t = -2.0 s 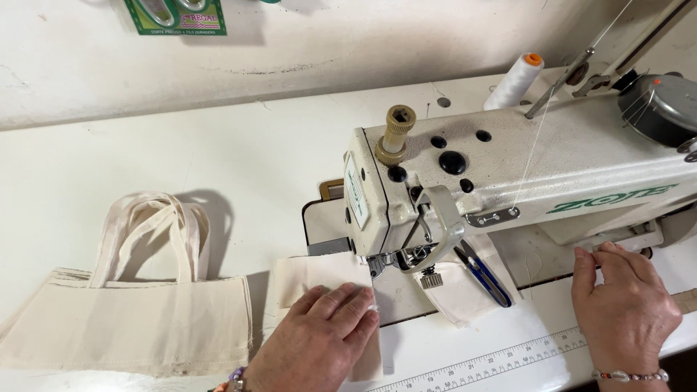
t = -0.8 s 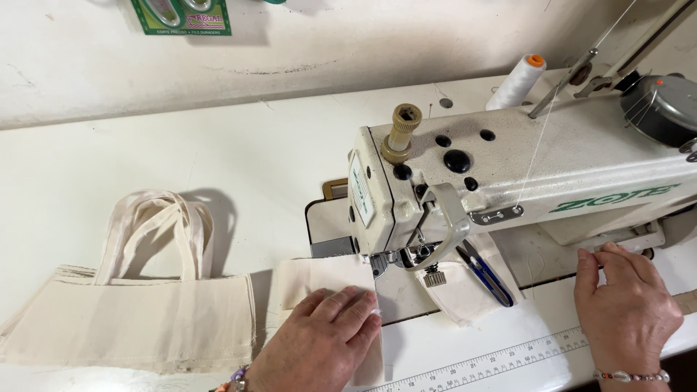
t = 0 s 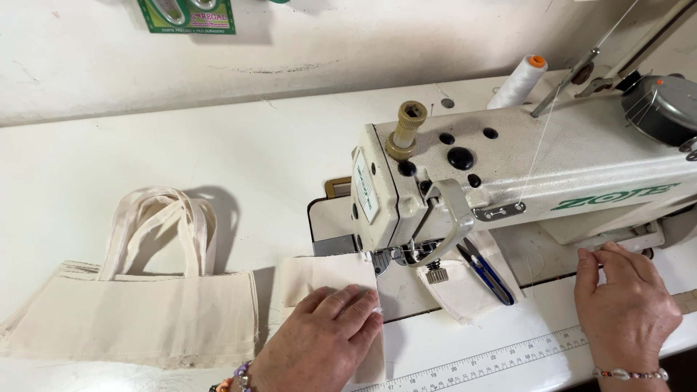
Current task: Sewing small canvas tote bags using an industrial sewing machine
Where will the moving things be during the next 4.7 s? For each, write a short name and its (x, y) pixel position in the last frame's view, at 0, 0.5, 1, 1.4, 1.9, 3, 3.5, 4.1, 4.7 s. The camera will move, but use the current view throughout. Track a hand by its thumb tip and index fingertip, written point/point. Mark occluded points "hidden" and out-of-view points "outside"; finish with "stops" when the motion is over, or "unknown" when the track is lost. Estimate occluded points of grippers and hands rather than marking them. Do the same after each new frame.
small folded canvas tote bag: (327, 299) (329, 301) (329, 303) (328, 304) (328, 305) (328, 291) (326, 289) (328, 289) (335, 288)
sewing machine reverse lever: (628, 244) (654, 234) (654, 234) (654, 234) (654, 234) (654, 234) hidden hidden hidden
left hand: (363, 342)/(375, 315) (364, 345)/(377, 315) (366, 347)/(378, 316) (365, 348)/(380, 318) (365, 344)/(378, 318) (364, 330)/(373, 302) (383, 380)/(371, 313) stops
right hand: (591, 248)/(595, 256) (578, 252)/(608, 242) (569, 255)/(587, 257) (566, 259)/(583, 257) (564, 258)/(579, 261) (564, 259)/(579, 259) (411, 380)/(419, 354) outside/(389, 351) outside/(390, 345)

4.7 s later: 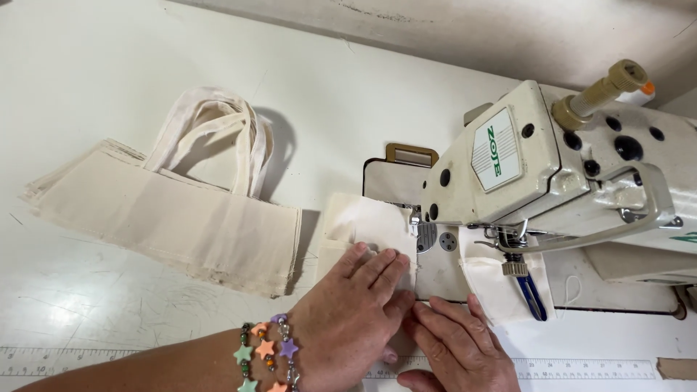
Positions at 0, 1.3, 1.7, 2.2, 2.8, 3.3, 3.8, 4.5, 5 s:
small folded canvas tote bag: (367, 253) (369, 239) (370, 224) (370, 217) (369, 213) (366, 205) (367, 199) (368, 197) (366, 188)
left hand: (396, 355)/(408, 290) (400, 337)/(418, 280) (399, 314)/(418, 265) (401, 294)/(415, 256) (387, 282)/(402, 262) (380, 272)/(402, 253) (377, 260)/(397, 247) (371, 256)/(399, 245) (371, 248)/(400, 238)

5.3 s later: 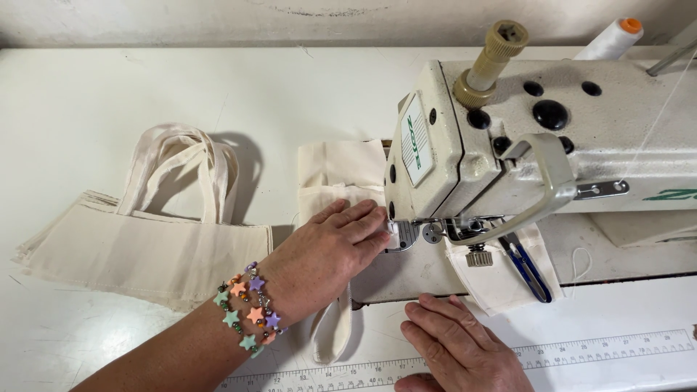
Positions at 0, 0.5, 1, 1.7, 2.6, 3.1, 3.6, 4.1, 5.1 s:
small folded canvas tote bag: (343, 196) (338, 185) (340, 182) (340, 183) (342, 184) (340, 183) (335, 182) (351, 262) (386, 319)
sewing machine reverse lever: hidden hidden hidden (684, 252) outside hidden hidden hidden hidden
left hand: (368, 255)/(388, 238) (360, 243)/(386, 225) (356, 239)/(385, 222) (355, 242)/(386, 224) (356, 244)/(389, 228) (356, 244)/(389, 224) (361, 227)/(380, 214) (379, 242)/(370, 217) (395, 264)/(369, 257)
right hand: (390, 380)/(405, 325) (391, 380)/(405, 325) (626, 256)/(695, 232) (606, 256)/(646, 253) (607, 255)/(647, 251) (600, 271)/(644, 255) (521, 284)/(531, 262) (515, 274)/(528, 262) (509, 271)/(524, 262)

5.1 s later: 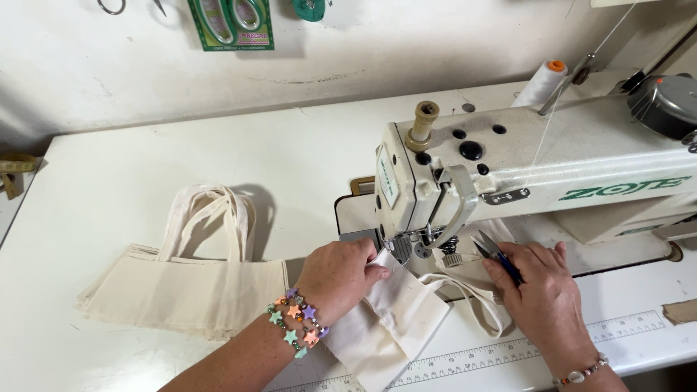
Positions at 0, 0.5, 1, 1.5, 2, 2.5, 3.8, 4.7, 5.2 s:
small folded canvas tote bag: (387, 321) (387, 309) (360, 295) (379, 301) (371, 323) (371, 345) (365, 360) (356, 360) (356, 366)
blue thread snips: (499, 257) (498, 260) (498, 260) (498, 260) (498, 260) (498, 260) (423, 321) (412, 325) (426, 330)
left hand: (389, 272)/(366, 269) (366, 281)/(343, 274) (342, 293)/(338, 285) (368, 291)/(351, 280) (373, 293)/(364, 281) (386, 328)/(385, 325) (376, 323)/(403, 285) (377, 323)/(402, 286) (381, 331)/(398, 284)
right hand: (487, 268)/(500, 259) (653, 229)/(657, 220) outside outside unknown

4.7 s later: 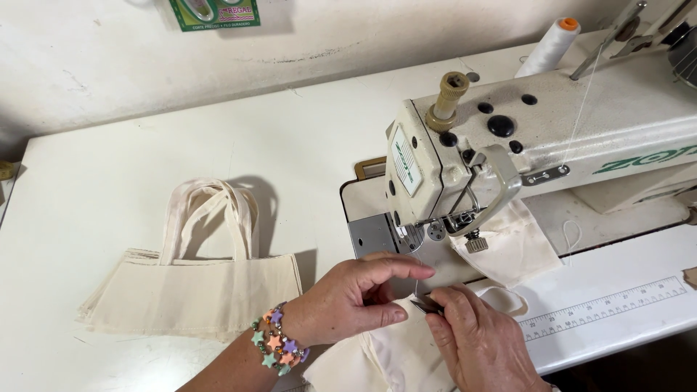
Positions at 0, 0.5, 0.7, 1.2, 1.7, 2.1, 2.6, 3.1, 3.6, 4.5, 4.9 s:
small folded canvas tote bag: (387, 354) (387, 360) (392, 357) (442, 342) (449, 332) (443, 327) (436, 325) (430, 325) (412, 323) (426, 327) (443, 329)
blue thread snips: (436, 309) (452, 315) (452, 320) (522, 333) (542, 332) (441, 316) (421, 286) (416, 285) (427, 281) (590, 237) (587, 251)
left hand: (405, 313)/(429, 274) (409, 321)/(424, 271) (412, 319)/(424, 271) (395, 301)/(383, 307) (393, 275)/(385, 288) (395, 272)/(396, 283) (398, 279)/(394, 288) (400, 288)/(394, 294) (382, 273)/(380, 280) outside/(428, 356) (450, 381)/(440, 360)
right hand: (433, 319)/(438, 291) (436, 323)/(443, 295) (423, 321)/(436, 311) (498, 320)/(519, 341) (519, 323)/(536, 306) (427, 321)/(445, 300) (412, 292)/(434, 275) (407, 290)/(429, 277) (420, 291)/(447, 272) (572, 238)/(592, 236) (572, 251)/(587, 232)

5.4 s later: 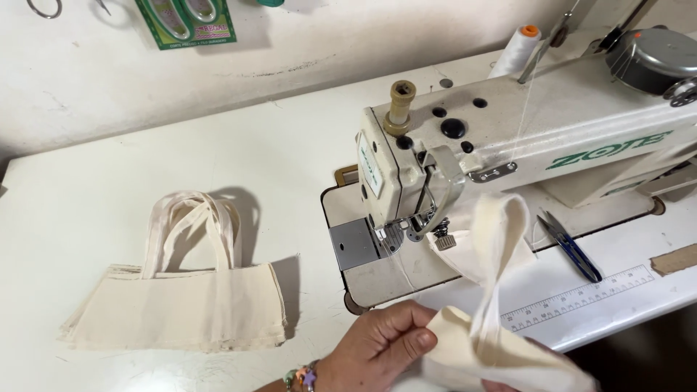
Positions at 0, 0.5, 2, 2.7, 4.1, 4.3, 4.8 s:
small folded canvas tote bag: (495, 354) (515, 340) (499, 243) (479, 244) stops
flat canvas bag panel with handle: (182, 309) (182, 309) (182, 309) (193, 314) (219, 353) (280, 372) (357, 362)
left hand: (433, 336)/(443, 329) (498, 336)/(493, 329) (473, 277)/(457, 266) (271, 313)/(269, 299) (280, 321)/(279, 323) (344, 342)/(341, 369) outside/(300, 385)

